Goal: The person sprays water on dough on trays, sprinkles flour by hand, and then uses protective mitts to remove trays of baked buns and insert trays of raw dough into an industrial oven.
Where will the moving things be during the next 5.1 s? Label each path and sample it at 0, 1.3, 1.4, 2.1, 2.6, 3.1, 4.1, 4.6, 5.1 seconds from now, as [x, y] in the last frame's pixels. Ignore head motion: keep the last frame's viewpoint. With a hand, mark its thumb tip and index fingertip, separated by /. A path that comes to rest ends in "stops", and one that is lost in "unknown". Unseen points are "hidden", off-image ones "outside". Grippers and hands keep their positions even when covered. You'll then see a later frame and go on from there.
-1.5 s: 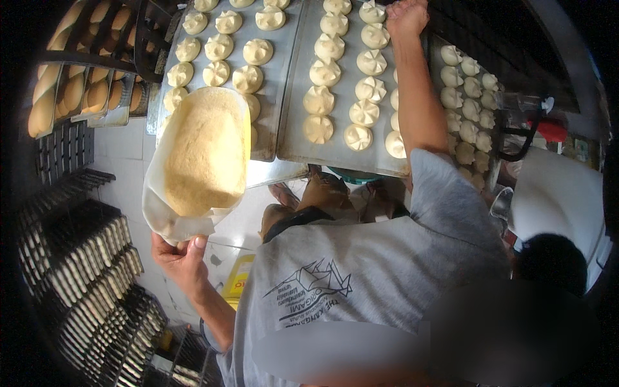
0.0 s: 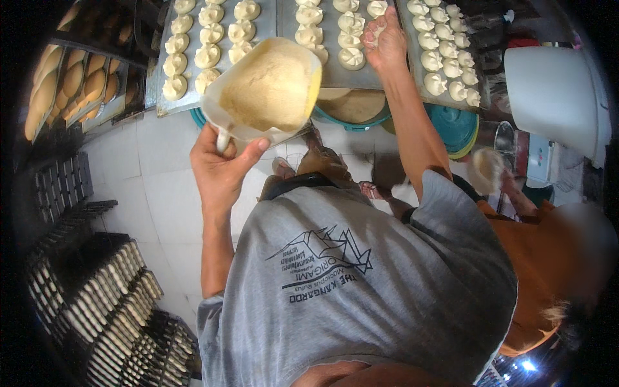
white plastic flour scoop: [263, 92] [238, 54] [238, 53] [247, 37] [260, 28] [292, 27] [338, 89] [297, 79] [291, 70]
left hand: [265, 140]/[241, 117] [238, 100]/[210, 92] [238, 100]/[210, 92] [242, 81]/[214, 76] [255, 68]/[222, 65] [293, 79]/[258, 57] [339, 136]/[312, 113] [296, 129]/[270, 114] [296, 116]/[265, 105]
right hand: [390, 8]/[381, 24] outside outside outside outside outside [431, 26]/[424, 39] [419, 21]/[412, 29] [402, 3]/[394, 9]

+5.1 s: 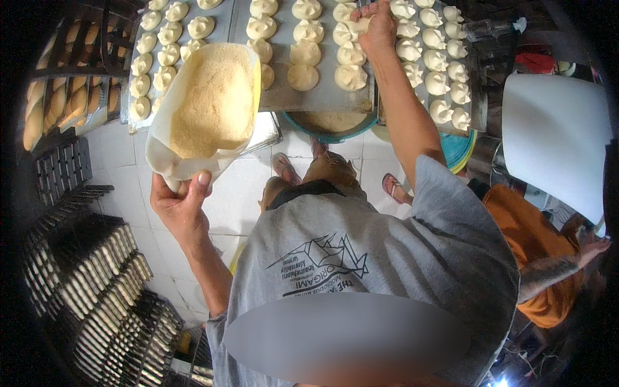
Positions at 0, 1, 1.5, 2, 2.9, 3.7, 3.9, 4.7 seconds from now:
white plastic flour scoop: [206, 111] [242, 62] [307, 51] [353, 111] [318, 85] [303, 53] [300, 47] [300, 39]
left hand: [203, 166]/[184, 149] [229, 135]/[195, 114] [306, 112]/[279, 75] [352, 155]/[336, 126] [295, 142]/[267, 104] [288, 106]/[258, 78] [285, 103]/[252, 75] [290, 92]/[253, 69]
right hand: [389, 5]/[378, 12] outside [335, 46]/[324, 25] [376, 64]/[366, 65] [462, 68]/[450, 74] [446, 25]/[441, 31] [445, 14]/[436, 22] outside

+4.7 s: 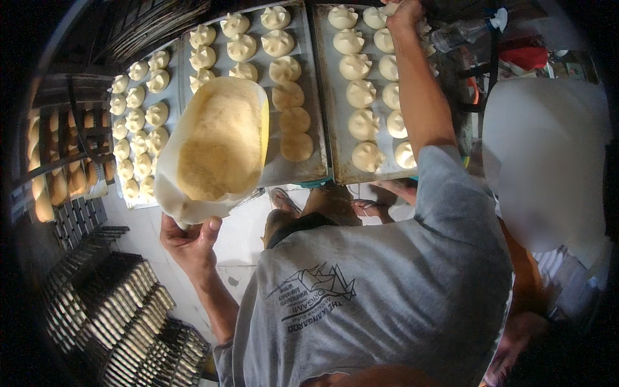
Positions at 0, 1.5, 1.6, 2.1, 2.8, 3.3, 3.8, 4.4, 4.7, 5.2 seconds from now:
white plastic flour scoop: [215, 150] [254, 179] [256, 172] [256, 157] [250, 135] [238, 129] [238, 134] [305, 152] [330, 160] [308, 136]
left hand: [213, 216]/[186, 193] [249, 225]/[231, 192] [246, 220]/[228, 188] [244, 210]/[220, 177] [240, 194]/[214, 165] [234, 195]/[204, 167] [234, 201]/[204, 173] [306, 211]/[286, 170] [330, 211]/[314, 185] [295, 204]/[268, 158]
right hand: outside [465, 130]/[451, 135] [463, 130]/[451, 134] [459, 101]/[444, 111] [444, 48]/[434, 62] [464, 21]/[453, 28] [462, 24]/[452, 32] [317, 165]/[298, 132] [330, 148]/[322, 133] [475, 54]/[462, 59]

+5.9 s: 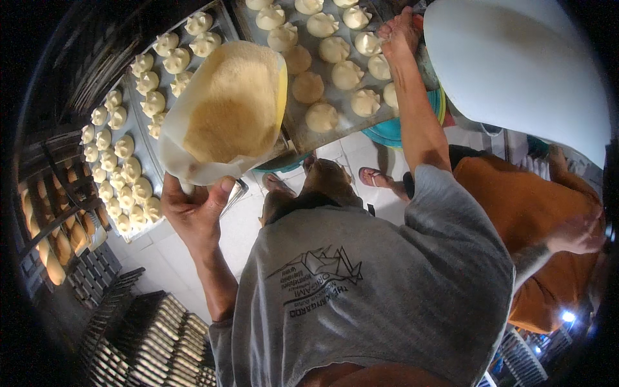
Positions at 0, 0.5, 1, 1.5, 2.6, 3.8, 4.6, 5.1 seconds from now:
white plastic flour scoop: [225, 113] [226, 118] [234, 123] [232, 155] outside outside stops
left hand: [227, 180]/[196, 153] [226, 184]/[193, 155] [227, 193]/[196, 162] [239, 220]/[209, 184] outside [171, 300]/[177, 279] [198, 302]/[206, 305] [207, 324]/[217, 323]
right hand: [407, 10]/[399, 21] [412, 40]/[407, 43] [435, 73]/[428, 79] [438, 78]/[431, 83] [347, 103]/[347, 79] [122, 318]/[117, 305] [135, 254]/[137, 246] [144, 260]/[145, 255]

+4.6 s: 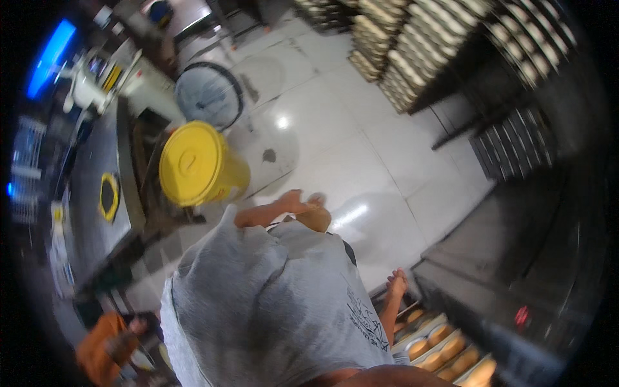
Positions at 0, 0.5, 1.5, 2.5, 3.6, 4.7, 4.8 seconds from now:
round black pot holder with yellow rim: [108, 196] [108, 196] [110, 194] [149, 126] [400, 154] [453, 265] [451, 261]
grey oven mitt: hidden hidden [127, 183] [112, 171] [379, 183] [537, 203] [558, 220]
left hand: [310, 207]/[305, 191] [304, 157]/[293, 152] [118, 208]/[122, 213] [110, 164]/[112, 169] [395, 175]/[384, 187] [538, 220]/[542, 219] [555, 234]/[557, 232]
right hand: [398, 270]/[396, 270] [410, 218]/[409, 220] [181, 125]/[180, 123] [151, 112]/[152, 130] [388, 156]/[392, 167] [454, 274]/[445, 277] [453, 272]/[444, 276]

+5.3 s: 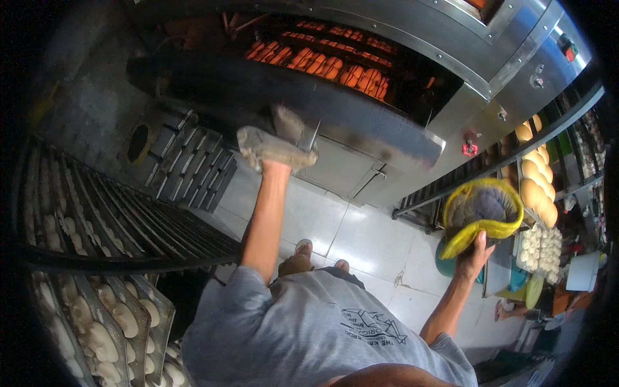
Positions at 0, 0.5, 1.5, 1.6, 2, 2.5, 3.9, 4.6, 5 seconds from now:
round black pot holder with yellow rim: [482, 213] [373, 176] [366, 170] stops
grey oven mitt: [276, 150] [288, 186] [284, 273] [281, 286] [262, 346] [258, 370] [308, 296] [266, 349] hidden
steel oven door: [290, 102] [282, 119] [270, 127] stops
left hand: [267, 134]/[278, 127] [271, 165]/[290, 156] [273, 276]/[277, 270] [273, 289]/[275, 285] [256, 352]/[251, 347] [245, 378]/[241, 365] [305, 286]/[312, 270] [260, 364]/[249, 348] unknown
right hand: [480, 230]/[487, 215] [358, 202]/[365, 161] [353, 174]/[353, 142] [354, 171]/[353, 140] [284, 223]/[285, 193] [141, 332]/[142, 315] [554, 76]/[564, 65] [306, 259]/[276, 229] [113, 315]/[119, 317]

